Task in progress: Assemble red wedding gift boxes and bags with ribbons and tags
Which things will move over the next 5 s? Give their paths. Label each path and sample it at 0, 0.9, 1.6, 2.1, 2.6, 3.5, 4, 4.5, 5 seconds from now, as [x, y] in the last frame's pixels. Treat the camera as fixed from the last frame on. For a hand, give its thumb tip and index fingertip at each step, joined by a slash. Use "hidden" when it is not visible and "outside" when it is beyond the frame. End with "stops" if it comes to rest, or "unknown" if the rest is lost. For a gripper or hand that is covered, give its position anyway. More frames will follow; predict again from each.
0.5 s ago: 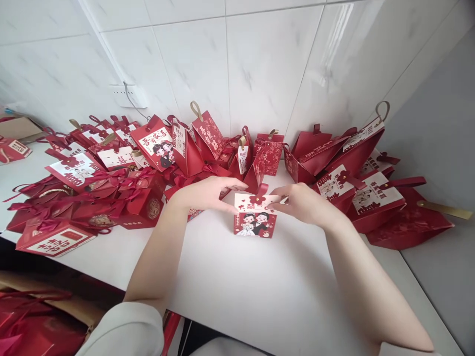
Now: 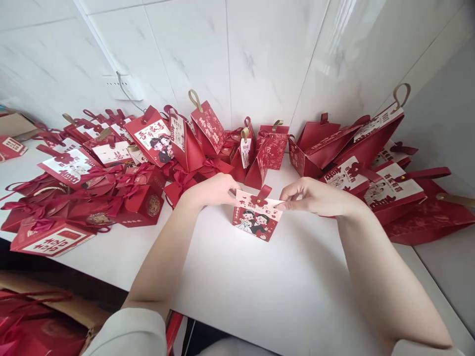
left hand: [245, 205]/[239, 206] [244, 194]/[244, 198] [253, 189]/[240, 195] [254, 185]/[238, 190] [252, 191]/[247, 198] [254, 188]/[248, 194] [256, 200]/[249, 195] [252, 196]/[248, 201] [257, 194]/[249, 195]
right hand: [278, 208]/[282, 215] [276, 194]/[279, 194] [269, 194]/[262, 195] [268, 191]/[260, 193] [268, 191]/[262, 192] [263, 189]/[265, 191] [260, 196]/[260, 196] [262, 196]/[262, 202] [265, 193]/[266, 196]

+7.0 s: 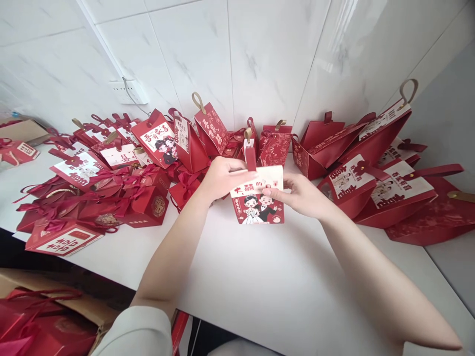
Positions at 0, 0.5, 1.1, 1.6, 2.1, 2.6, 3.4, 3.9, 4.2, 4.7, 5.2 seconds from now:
red and cream gift box with bride and groom print: [258, 197] [277, 175] [276, 183] [275, 200] [274, 202] [273, 202] [276, 195] [275, 193] [277, 200] [275, 202] [273, 199]
left hand: [259, 176]/[251, 181] [264, 167]/[251, 167] [259, 177]/[255, 186] [260, 207]/[263, 196] [259, 213]/[257, 207] [258, 216]/[255, 210] [256, 202]/[264, 200] [257, 200]/[264, 198] [256, 197]/[259, 196] [269, 208]/[264, 191] [263, 205]/[260, 192]
right hand: [264, 189]/[263, 188] [303, 152]/[301, 156] [289, 167]/[286, 169] [297, 206]/[289, 210] [291, 215]/[285, 208] [292, 219]/[281, 212] [298, 211]/[298, 219] [298, 207]/[287, 211] [292, 213]/[291, 215] [296, 220]/[301, 203] [287, 219]/[287, 219]

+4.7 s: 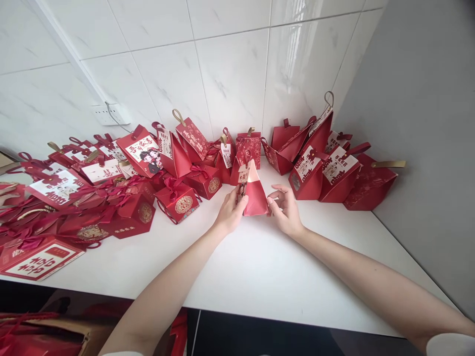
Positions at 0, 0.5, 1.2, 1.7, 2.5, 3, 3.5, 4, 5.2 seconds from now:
red and cream gift box with bride and groom print: [252, 191] [249, 190] [251, 191] [250, 192] [253, 190] [250, 189] [249, 190] [250, 206] [250, 209]
left hand: [246, 196]/[243, 186] [241, 195]/[239, 186] [247, 201]/[240, 187] [240, 194]/[246, 188] [235, 191]/[243, 191] [235, 188]/[243, 185] [235, 191]/[240, 186] [241, 207]/[243, 196] [218, 186]/[232, 196]
right hand: [268, 201]/[271, 188] [263, 203]/[263, 205] [264, 209]/[273, 218] [260, 206]/[264, 182] [266, 197]/[271, 202] [267, 196]/[263, 197] [266, 197]/[263, 200] [271, 197]/[263, 198] [268, 195]/[265, 188]

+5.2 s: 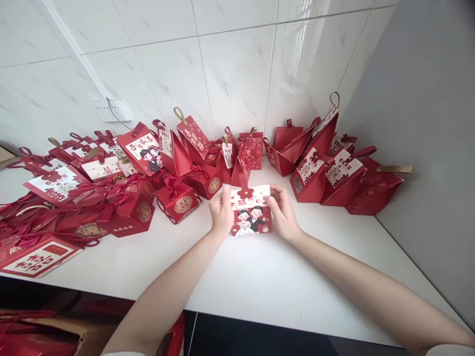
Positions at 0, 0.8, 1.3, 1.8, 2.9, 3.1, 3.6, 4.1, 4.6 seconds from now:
red and cream gift box with bride and groom print: [251, 211] [249, 188] [250, 188] [253, 188] [253, 190] [252, 189] [257, 189] [259, 193] [255, 195]
left hand: [218, 187]/[232, 197] [236, 197]/[241, 195] [234, 200]/[240, 197] [239, 200]/[244, 200] [240, 213]/[241, 207] [239, 202]/[242, 204] [238, 193]/[241, 195] [251, 198]/[252, 185] [249, 199]/[237, 182]
right hand: [269, 197]/[266, 190] [267, 197]/[260, 201] [267, 197]/[259, 201] [270, 195]/[261, 198] [269, 196]/[261, 198] [269, 196]/[260, 199] [275, 197]/[272, 186] [268, 213]/[284, 180] [267, 202]/[271, 194]

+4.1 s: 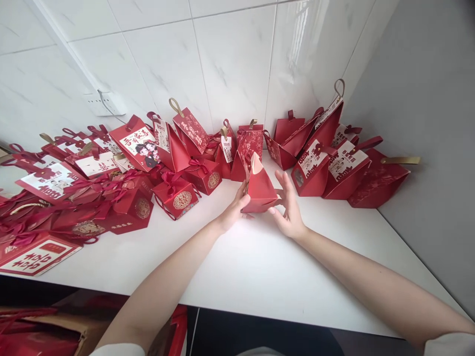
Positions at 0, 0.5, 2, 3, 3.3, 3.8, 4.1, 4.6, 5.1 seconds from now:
red and cream gift box with bride and groom print: [259, 188] [255, 190] [255, 192] [255, 193] [252, 193] [251, 180] [254, 191] [252, 193] [251, 194]
left hand: [251, 192]/[252, 179] [249, 194]/[236, 176] [249, 196]/[243, 177] [249, 198]/[243, 181] [246, 199]/[241, 184] [236, 194]/[231, 174] [244, 206]/[241, 193] [241, 200]/[242, 186] [240, 201]/[242, 188]
right hand: [269, 208]/[285, 174] [267, 197]/[272, 189] [264, 199]/[280, 204] [263, 199]/[278, 206] [262, 204]/[276, 210] [269, 205]/[259, 196] [273, 193]/[267, 192] [268, 193]/[267, 199] [267, 194]/[262, 194]

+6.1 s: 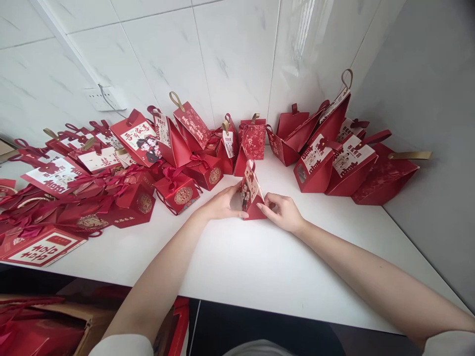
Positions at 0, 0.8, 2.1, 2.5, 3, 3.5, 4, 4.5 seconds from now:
red and cream gift box with bride and groom print: [252, 194] [251, 182] [269, 187] [268, 186] [251, 183] [251, 184] [252, 181] [254, 181]
left hand: [247, 216]/[249, 180] [246, 195]/[240, 176] [243, 193]/[243, 191] [256, 203]/[250, 197] [237, 196]/[234, 192] [237, 199]/[235, 195] [237, 188]/[237, 187] [237, 186]/[240, 187]
right hand: [259, 205]/[270, 211] [264, 204]/[272, 211] [267, 202]/[267, 208] [283, 183]/[282, 180] [267, 196]/[266, 193] [268, 195]/[266, 193] [270, 188]/[268, 191] [272, 186]/[270, 190]

